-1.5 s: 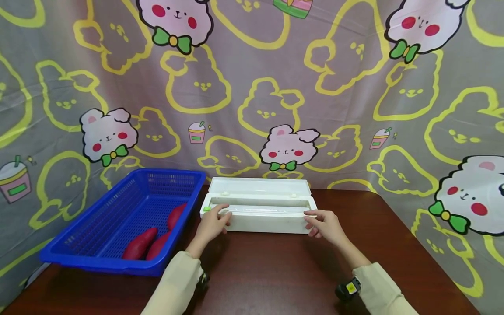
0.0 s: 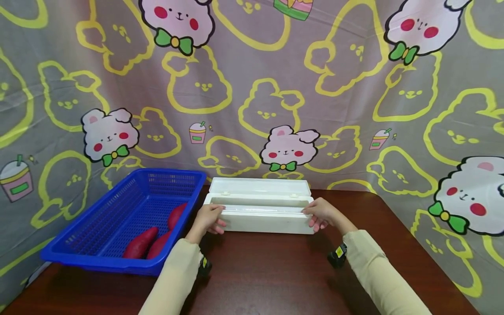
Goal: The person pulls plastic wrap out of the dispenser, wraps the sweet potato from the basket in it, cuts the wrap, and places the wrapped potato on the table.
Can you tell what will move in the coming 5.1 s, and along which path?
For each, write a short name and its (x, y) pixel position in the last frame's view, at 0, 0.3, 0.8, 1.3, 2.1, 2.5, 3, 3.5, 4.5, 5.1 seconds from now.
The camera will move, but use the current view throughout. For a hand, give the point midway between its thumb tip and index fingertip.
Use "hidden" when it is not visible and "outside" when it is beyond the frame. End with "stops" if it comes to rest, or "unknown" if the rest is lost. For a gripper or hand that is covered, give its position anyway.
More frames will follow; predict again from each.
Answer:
clear plastic wrap sheet: (262, 209) (262, 209) (262, 208) (262, 207) (261, 206) (261, 205) (261, 203) (261, 201) (261, 197) (262, 195)
left hand: (223, 209) (223, 210) (223, 206) (223, 205) (218, 198) (217, 197) (218, 193) (219, 189) (222, 181) (221, 176)
right hand: (303, 215) (304, 215) (303, 210) (301, 205) (301, 202) (302, 201) (302, 196) (301, 193) (299, 185) (301, 181)

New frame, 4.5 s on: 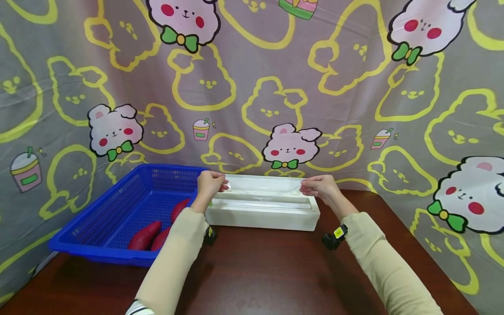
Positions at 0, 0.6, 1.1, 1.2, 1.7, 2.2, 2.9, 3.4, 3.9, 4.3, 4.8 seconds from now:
clear plastic wrap sheet: (264, 193) (265, 191) (265, 189) (265, 188) (265, 186) (266, 183) (266, 181) (266, 179) (267, 177) stops
left hand: (225, 177) (224, 173) (225, 168) (224, 167) (224, 163) (224, 160) (225, 154) (225, 152) (223, 151) (223, 150) (222, 147)
right hand: (301, 182) (303, 179) (305, 174) (305, 173) (306, 170) (307, 166) (311, 161) (314, 159) (315, 155) (316, 153) (318, 150)

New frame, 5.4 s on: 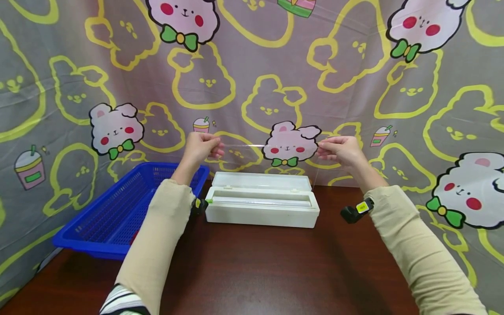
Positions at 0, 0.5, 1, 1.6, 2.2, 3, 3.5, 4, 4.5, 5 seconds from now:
clear plastic wrap sheet: (265, 170) (267, 167) (268, 165) (269, 165) (268, 190) (265, 251) (265, 257) stops
left hand: (221, 140) (221, 133) (221, 128) (220, 132) (216, 177) (207, 261) (213, 279) (214, 282) (215, 284) (214, 279)
right hand: (319, 144) (320, 137) (321, 134) (324, 133) (335, 173) (327, 266) (325, 277) (321, 281) (317, 284) (318, 284)

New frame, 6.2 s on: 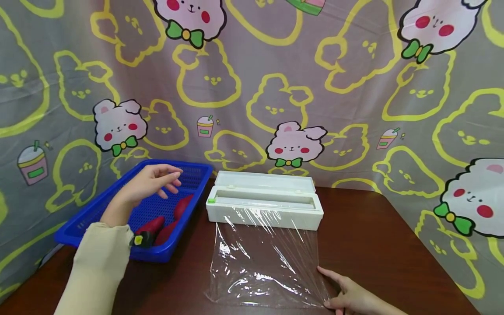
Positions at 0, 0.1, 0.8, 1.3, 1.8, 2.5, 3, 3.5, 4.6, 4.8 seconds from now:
red sweet potato: (183, 207) (183, 207) (183, 207) (183, 207) (183, 207) (183, 207) (184, 206) (184, 205) (182, 179) (185, 176)
left hand: (180, 174) (177, 171) (176, 168) (179, 173) (182, 185) (184, 199) (185, 203) (181, 204) (177, 178) (180, 174)

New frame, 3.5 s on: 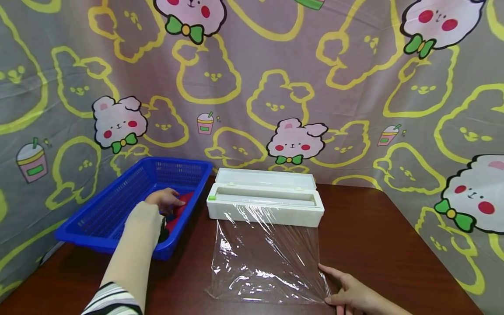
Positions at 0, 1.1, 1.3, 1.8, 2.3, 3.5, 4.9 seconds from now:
red sweet potato: (184, 203) (182, 177) (185, 174) (205, 168) (233, 188) (269, 253) (269, 264)
left hand: (181, 202) (177, 175) (180, 171) (200, 166) (228, 185) (264, 250) (244, 270)
right hand: (322, 285) (323, 286) (322, 285) (322, 284) (322, 285) (322, 284) (326, 302)

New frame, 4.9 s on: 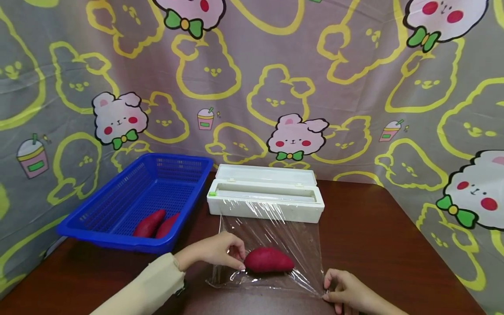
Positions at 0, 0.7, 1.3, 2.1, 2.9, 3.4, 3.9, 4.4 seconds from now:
clear plastic wrap sheet: (269, 249) (269, 248) (269, 248) (269, 245) (269, 239) (269, 234) (269, 229) (269, 228)
red sweet potato: (269, 261) (269, 261) (269, 261) (269, 261) (269, 261) (267, 250) (269, 242) (270, 243)
left hand: (243, 266) (216, 293) (219, 288) (220, 283) (221, 263) (227, 249) (234, 250) (238, 248)
right hand: (325, 297) (325, 303) (326, 298) (328, 291) (329, 270) (317, 262) (312, 254) (310, 251)

